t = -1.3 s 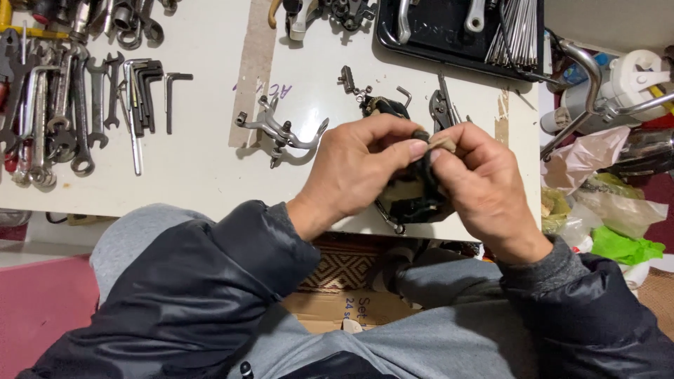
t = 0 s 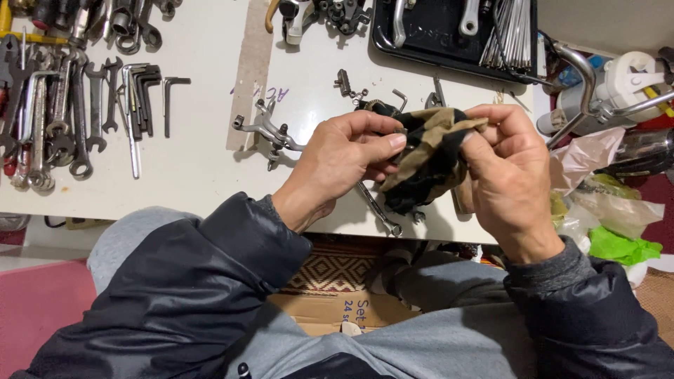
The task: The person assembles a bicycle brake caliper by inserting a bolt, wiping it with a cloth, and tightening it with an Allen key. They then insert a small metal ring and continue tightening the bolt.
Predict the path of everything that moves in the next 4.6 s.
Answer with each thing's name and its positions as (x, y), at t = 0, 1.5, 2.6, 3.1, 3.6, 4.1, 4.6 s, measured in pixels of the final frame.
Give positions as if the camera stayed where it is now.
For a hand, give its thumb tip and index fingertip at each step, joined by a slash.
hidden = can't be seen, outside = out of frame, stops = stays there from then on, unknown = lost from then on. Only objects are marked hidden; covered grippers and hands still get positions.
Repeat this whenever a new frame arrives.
camouflage cloth: (430, 158) (419, 196) (419, 188) (421, 206) (401, 199) (446, 148) (455, 119)
dark brake pad with bolt: (406, 140) (419, 153) (406, 138) (405, 147) (405, 156) (390, 147) (387, 160)
left hand: (402, 139)/(399, 129) (419, 158)/(424, 145) (403, 140)/(405, 126) (419, 161)/(432, 147) (401, 152)/(398, 146) (387, 138)/(396, 129) (392, 161)/(385, 150)
right hand: (463, 129)/(466, 110) (427, 172)/(439, 171) (418, 165)/(415, 143) (422, 170)/(416, 172) (409, 171)/(405, 163) (498, 119)/(493, 112) (391, 172)/(379, 151)

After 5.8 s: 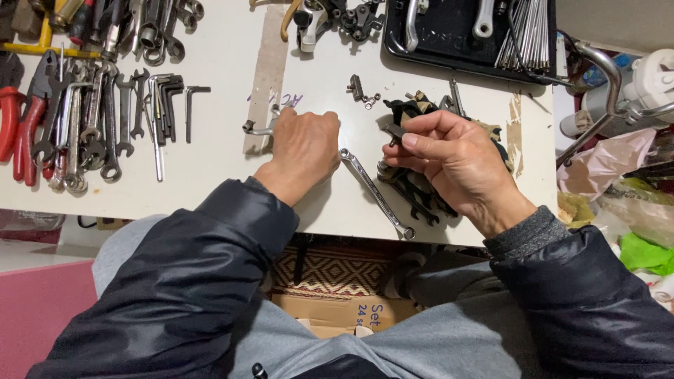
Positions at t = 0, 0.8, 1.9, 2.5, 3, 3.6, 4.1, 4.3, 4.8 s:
silver brake caliper: (276, 128) (361, 150) (368, 156) (372, 161) (377, 157) (377, 159) (371, 159) (370, 160) (332, 140)
dark brake pad with bolt: (392, 131) (394, 117) (406, 128) (409, 119) (407, 120) (401, 124) (388, 125) (383, 125) (344, 106)
left hand: (326, 145)/(325, 141) (375, 148)/(375, 117) (389, 154)/(395, 131) (396, 150)/(404, 138) (400, 146)/(400, 137) (403, 143)/(398, 134) (390, 140)/(380, 124) (387, 139)/(380, 126) (346, 124)/(342, 105)
right hand: (402, 138)/(405, 125) (397, 134)/(406, 110) (397, 150)/(409, 109) (419, 114)/(409, 113) (426, 114)/(399, 117) (419, 120)/(395, 121) (403, 129)/(398, 126) (400, 130)/(395, 127) (408, 114)/(407, 108)

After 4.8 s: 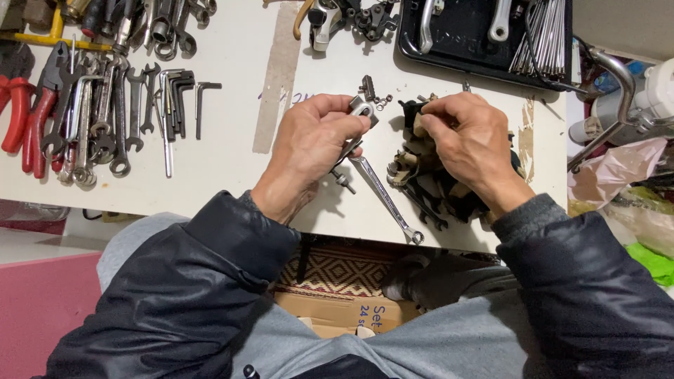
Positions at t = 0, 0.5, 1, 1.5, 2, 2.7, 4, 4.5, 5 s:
silver brake caliper: (351, 142) (337, 150) (339, 158) (344, 162) (345, 159) (345, 164) (347, 170) (354, 175) (354, 177)
dark brake pad with bolt: (363, 107) (349, 117) (351, 127) (355, 131) (356, 127) (355, 132) (358, 134) (364, 138) (364, 139)
small metal washer: (379, 107) (379, 107) (379, 107) (379, 107) (379, 107) hidden (374, 108) (370, 138) (363, 147)
left hand: (365, 126)/(360, 106) (348, 134)/(349, 116) (351, 144)/(350, 129) (355, 146)/(353, 130) (355, 144)/(353, 128) (356, 147)/(352, 133) (361, 152)/(357, 137) stops
right hand: (425, 117)/(424, 111) (402, 117)/(405, 112) (382, 115)/(381, 109) (380, 118)/(378, 114) (400, 118)/(393, 114) (384, 121)/(381, 117) (378, 116)/(377, 106) (376, 137)/(375, 130) (371, 148)/(367, 143)

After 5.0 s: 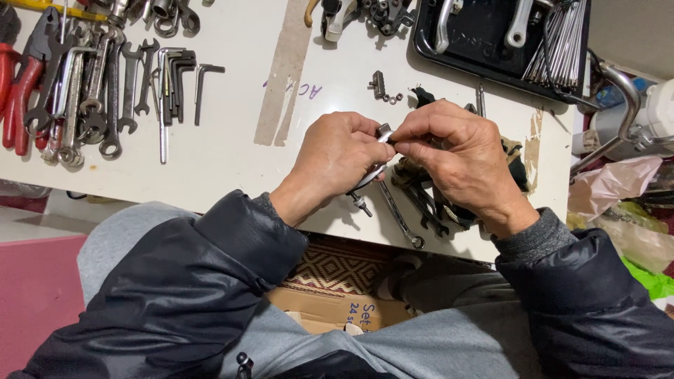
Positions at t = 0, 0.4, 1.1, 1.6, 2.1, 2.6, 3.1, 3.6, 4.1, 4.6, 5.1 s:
small metal washer: (392, 141) (396, 143) (404, 130) (397, 139) (394, 138) (390, 138) (388, 136) (394, 136) hidden hidden hidden
small metal nut: (399, 97) (399, 97) (399, 97) (399, 97) (399, 97) (399, 97) (411, 105) (424, 115) (406, 142) (397, 142) (393, 143)
left hand: (384, 149)/(376, 134) (381, 153)/(374, 137) (381, 150)/(376, 136) (394, 158)/(385, 144) (390, 157)/(385, 143) (391, 153)/(383, 138) (391, 150)/(381, 137) (394, 151)/(385, 138) (399, 152)/(388, 135) (395, 157)/(386, 139) (393, 161)/(382, 152)
right hand: (396, 142)/(392, 137) (399, 144)/(395, 138) (406, 127)/(414, 104) (402, 137)/(409, 133) (418, 120)/(411, 111) (412, 104)/(416, 85) (408, 102)/(415, 99) (427, 116)/(430, 105) (411, 145)/(410, 136) (401, 145)/(400, 139) (403, 147)/(393, 140)

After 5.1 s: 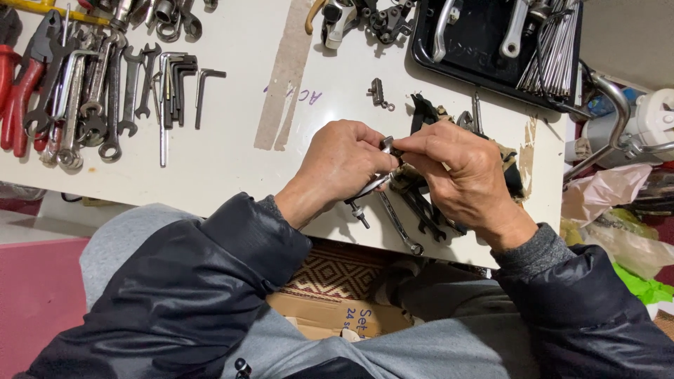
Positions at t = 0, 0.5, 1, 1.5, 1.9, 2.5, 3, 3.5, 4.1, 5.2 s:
silver brake caliper: (375, 182) (375, 182) (380, 179) (391, 176) (389, 180) (394, 176) (396, 173) stops
left hand: (393, 167)/(382, 158) (380, 164)/(374, 149) (393, 162)/(380, 144) (391, 133)/(392, 139) (388, 132)/(389, 142) (392, 129)/(391, 140) (395, 124)/(392, 136) stops
right hand: (403, 153)/(393, 146) (399, 148)/(397, 149) (394, 145)/(409, 155) (402, 140)/(414, 151) (398, 135)/(416, 150) (402, 131)/(420, 151) (403, 137)/(407, 133) (410, 138)/(405, 126) (407, 134)/(415, 134) (410, 135)/(413, 134)

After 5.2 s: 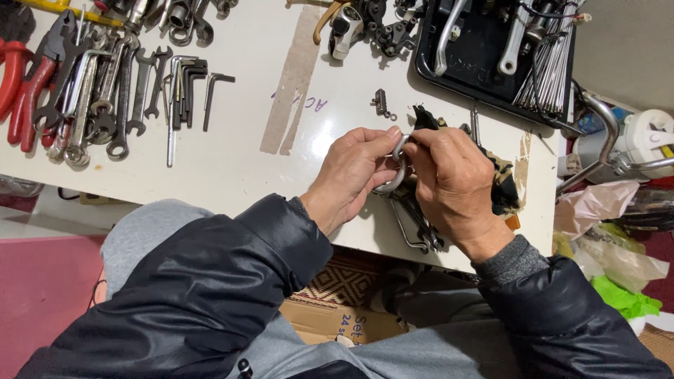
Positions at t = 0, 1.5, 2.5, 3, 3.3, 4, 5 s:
right hand: (412, 141)/(414, 140) (415, 144)/(413, 138) (410, 138)/(422, 158) (413, 142)/(414, 146) (411, 145)/(410, 143) (413, 142)/(420, 142) (423, 152)/(422, 144)

